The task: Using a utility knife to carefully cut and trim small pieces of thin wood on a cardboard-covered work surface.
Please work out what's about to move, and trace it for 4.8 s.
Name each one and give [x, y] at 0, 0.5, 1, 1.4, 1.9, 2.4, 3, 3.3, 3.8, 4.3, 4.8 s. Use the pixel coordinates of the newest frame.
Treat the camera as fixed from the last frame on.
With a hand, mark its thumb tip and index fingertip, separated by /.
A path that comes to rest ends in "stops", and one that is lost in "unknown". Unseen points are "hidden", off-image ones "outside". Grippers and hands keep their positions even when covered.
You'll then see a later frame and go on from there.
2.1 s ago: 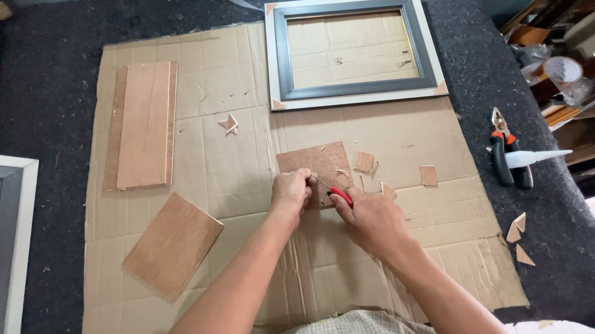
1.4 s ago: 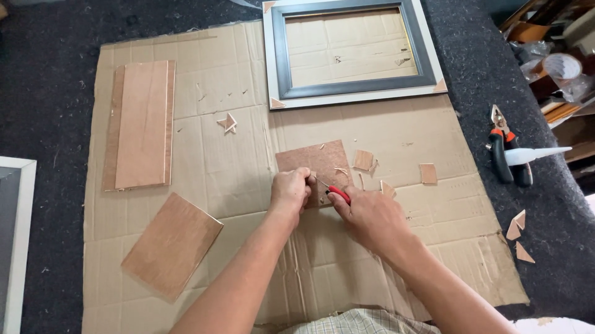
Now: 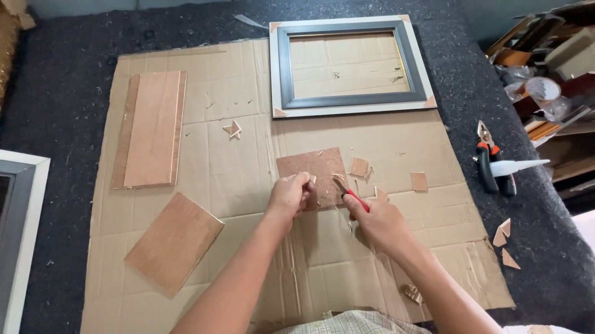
red utility knife: [354, 198] [356, 185] [340, 207] [341, 209] [338, 210] [333, 207] [330, 201] [332, 202] [338, 207] [347, 191] [375, 185]
small wood triangle: [312, 180] [330, 188] [312, 193] [313, 193] [313, 194] [313, 193] [312, 195] [313, 193] [313, 193] [322, 204] [324, 205]
left hand: [309, 179]/[314, 187] [336, 192]/[330, 213] [308, 194]/[312, 203] [307, 195]/[311, 205] [307, 196]/[313, 205] [307, 194]/[311, 201] [308, 195]/[312, 202] [308, 196]/[313, 202] [308, 195]/[313, 203] [317, 200]/[314, 217] [320, 206]/[320, 224]
right hand: [349, 197]/[350, 217] [334, 190]/[348, 204] [332, 205]/[340, 215] [336, 211]/[350, 223] [332, 213]/[348, 224] [332, 210]/[344, 220] [328, 204]/[343, 213] [331, 206]/[345, 215] [338, 210]/[351, 220] [326, 205]/[333, 211] [353, 189]/[362, 193]

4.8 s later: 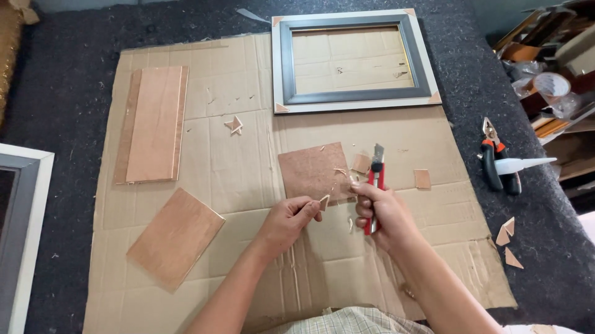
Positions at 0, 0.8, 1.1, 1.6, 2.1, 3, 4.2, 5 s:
red utility knife: [375, 183] [432, 195] [431, 193] [412, 188] [402, 191] [350, 192] [349, 206] [344, 204]
small wood triangle: [324, 202] [272, 157] [239, 124] [244, 129] stops
small wood triangle: [383, 194] [383, 194] [383, 194] [383, 194] [385, 194] [322, 186] stops
left hand: [318, 204]/[319, 221] [266, 166]/[277, 170] [230, 118]/[239, 140] [236, 145]/[235, 168] [246, 157]/[247, 165] [319, 189]/[326, 202] [310, 188]/[320, 202] [309, 190]/[315, 204]
right hand: [352, 186]/[361, 191] [419, 194]/[409, 202] [418, 190]/[409, 197] [393, 198]/[403, 192] [384, 205]/[393, 197] [349, 193]/[346, 209] [342, 206]/[358, 220] [338, 204]/[356, 216]

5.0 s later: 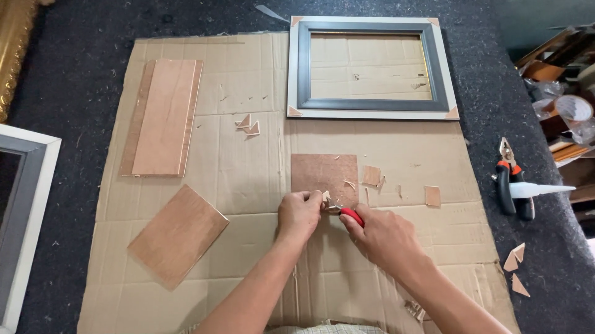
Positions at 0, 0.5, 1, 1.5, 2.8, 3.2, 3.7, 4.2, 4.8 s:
red utility knife: [351, 215] [354, 211] [351, 213] [344, 205] [376, 218] [379, 210] [371, 217] [395, 222] [368, 202]
small wood triangle: [325, 197] [326, 195] [327, 195] [326, 197] [342, 211] [339, 211] [343, 212] [347, 215] [332, 200]
left hand: [316, 198]/[321, 213] [319, 196]/[324, 206] [319, 197]/[324, 207] [318, 197]/[325, 206] [342, 215]/[338, 218] [339, 218]/[336, 218] [338, 219]/[337, 215] [345, 215]/[343, 214] [341, 208]/[334, 197]
right hand: [344, 216]/[362, 229] [348, 213]/[353, 218] [345, 215]/[354, 220] [341, 210]/[353, 217] [348, 221]/[353, 236] [355, 212]/[347, 218] [349, 214]/[353, 212] [357, 214]/[364, 215] [345, 207]/[344, 214]

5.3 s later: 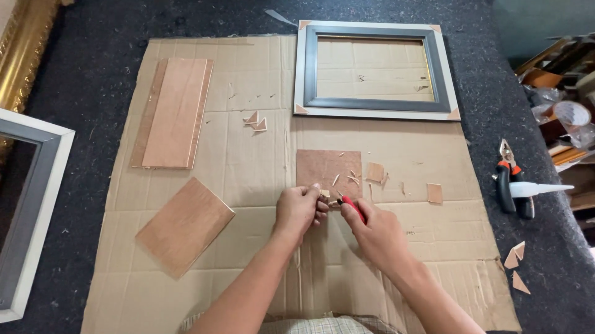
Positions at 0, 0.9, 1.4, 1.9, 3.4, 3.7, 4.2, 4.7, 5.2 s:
red utility knife: [351, 206] [350, 217] [344, 212] [341, 203] [386, 211] [404, 203] [425, 198] [416, 201] [412, 201]
small wood triangle: [324, 194] [325, 196] [327, 195] [327, 196] [254, 120] stops
small wood square: [376, 173] [376, 173] [376, 173] [376, 173] [376, 173] [376, 173] [386, 176] [344, 157] [334, 176]
left hand: [319, 187]/[326, 199] [316, 189]/[321, 211] [318, 192]/[325, 207] [318, 191]/[326, 203] [234, 132]/[230, 122] [239, 127]/[230, 119] [378, 180]/[386, 170] [356, 156]/[351, 150] [337, 169]/[333, 164]
right hand: [344, 206]/[350, 221] [345, 216]/[362, 235] [343, 215]/[356, 225] [341, 208]/[354, 218] [374, 210]/[385, 212] [393, 204]/[404, 206] [421, 203]/[418, 207] [408, 203]/[413, 210] [402, 202]/[410, 209]

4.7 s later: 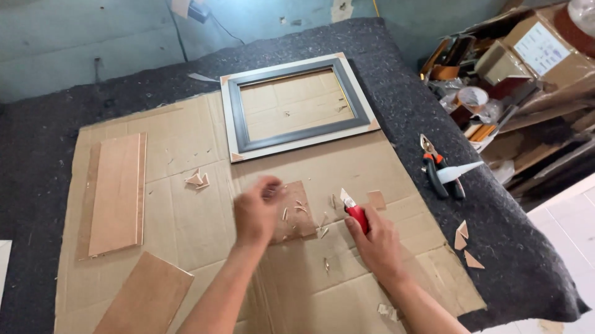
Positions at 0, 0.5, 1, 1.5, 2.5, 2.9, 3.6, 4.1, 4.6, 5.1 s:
red utility knife: [356, 213] [353, 213] [351, 213] [349, 214] [285, 208] [284, 206] [281, 206] [285, 210] [302, 223] [314, 225]
small wood square: [282, 191] [282, 209] [291, 199] [277, 206] [277, 205] hidden hidden hidden [285, 204] [285, 207]
left hand: [288, 189]/[283, 184] [278, 204]/[274, 200] [284, 193]/[281, 188] [266, 199]/[270, 194] [265, 210]/[267, 216] [269, 210]/[267, 216] [274, 210]/[266, 215] [274, 211]/[268, 212] [273, 213]/[269, 213] [274, 219]/[272, 211]
right hand: [349, 218]/[357, 221] [344, 218]/[355, 222] [341, 219]/[352, 220] [338, 218]/[350, 215] [284, 212]/[298, 218] [285, 210]/[298, 215] [282, 211]/[296, 217] [284, 214]/[301, 226] [299, 228]/[316, 236] [313, 232]/[326, 242]

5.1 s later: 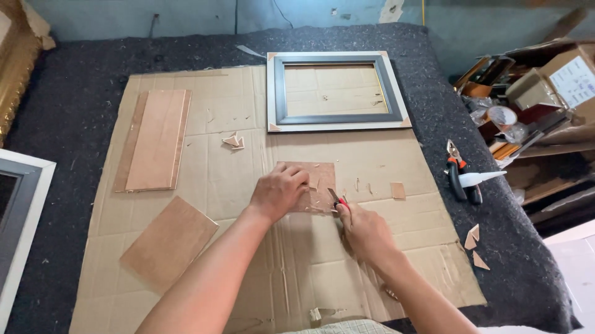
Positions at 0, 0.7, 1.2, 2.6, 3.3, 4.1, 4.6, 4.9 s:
red utility knife: [340, 201] [338, 187] [312, 179] [316, 185] [326, 200] [358, 196] stops
small wood square: [312, 183] [308, 179] [304, 178] [306, 179] [306, 179] [304, 181] [305, 174] [282, 161]
left hand: [304, 189]/[304, 181] [300, 184]/[305, 179] [299, 180]/[296, 187] [304, 181]/[297, 184] [301, 183]/[297, 185] [304, 188]/[303, 173] [305, 178]/[305, 172] [277, 165]/[276, 161]
right hand: [340, 206]/[348, 220] [338, 190]/[337, 204] [310, 184]/[324, 192] [314, 188]/[327, 203] [323, 204]/[336, 214] [353, 200]/[348, 213] [340, 206]/[349, 217] [343, 208]/[355, 213]

